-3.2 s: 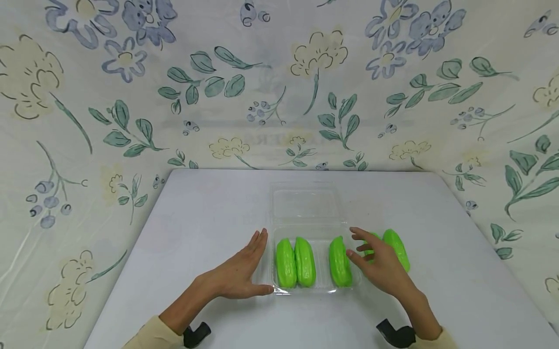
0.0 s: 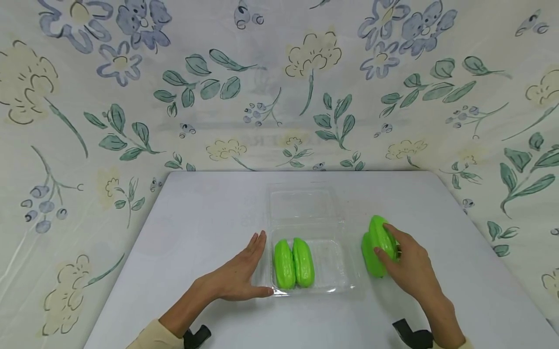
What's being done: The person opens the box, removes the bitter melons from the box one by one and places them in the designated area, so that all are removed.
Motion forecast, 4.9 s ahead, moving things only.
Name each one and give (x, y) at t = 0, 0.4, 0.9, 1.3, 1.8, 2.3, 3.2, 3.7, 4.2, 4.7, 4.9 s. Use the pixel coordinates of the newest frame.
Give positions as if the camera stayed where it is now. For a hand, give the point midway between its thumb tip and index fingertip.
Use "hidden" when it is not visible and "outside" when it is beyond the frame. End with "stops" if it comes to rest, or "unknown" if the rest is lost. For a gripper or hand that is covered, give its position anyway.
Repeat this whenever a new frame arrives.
green bitter melon: (383, 238) (399, 236) (414, 239) (416, 241) (414, 247) (411, 251) stops
right hand: (376, 238) (394, 235) (408, 237) (411, 239) (410, 245) (407, 250) (410, 241) (386, 233) (347, 239) (322, 246) (312, 247)

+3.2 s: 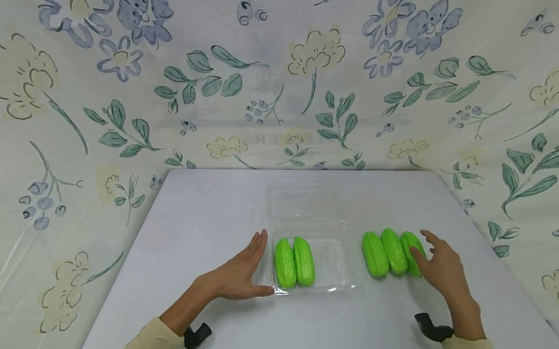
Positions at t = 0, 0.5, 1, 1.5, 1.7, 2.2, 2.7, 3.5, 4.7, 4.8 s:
green bitter melon: (304, 262) (304, 262) (304, 262) (304, 262) (304, 262) (304, 262) (303, 262) (321, 252) (400, 237) (403, 237)
right hand: (411, 241) (388, 233) (349, 238) (323, 246) (314, 247) (297, 253) (294, 257) (311, 248) (395, 231) (398, 231)

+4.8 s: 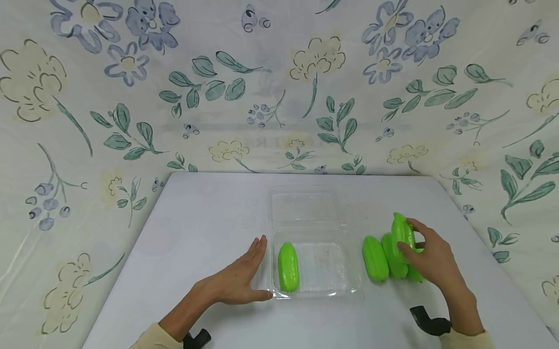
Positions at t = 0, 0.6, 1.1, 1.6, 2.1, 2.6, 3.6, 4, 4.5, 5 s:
green bitter melon: (403, 238) (420, 233) (431, 237) (428, 255) stops
right hand: (398, 233) (417, 227) (430, 230) (427, 247) (424, 243) (411, 232) (368, 221) (344, 229) (320, 240) (300, 247)

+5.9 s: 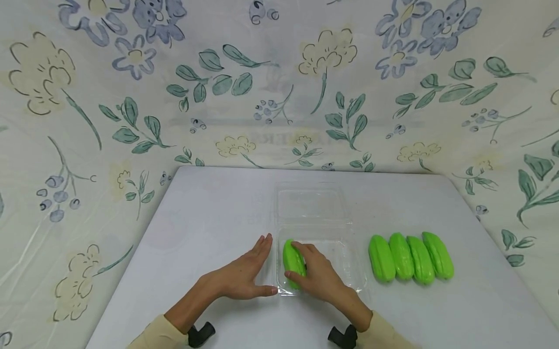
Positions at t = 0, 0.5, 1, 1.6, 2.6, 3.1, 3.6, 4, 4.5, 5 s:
green bitter melon: (294, 264) (295, 263) (303, 256) (319, 249) (364, 234) (386, 233) (410, 230) (430, 233) (453, 235) (462, 241)
right hand: (283, 258) (285, 255) (294, 251) (311, 244) (358, 229) (380, 227) (406, 225) (427, 227) (450, 230) (463, 234)

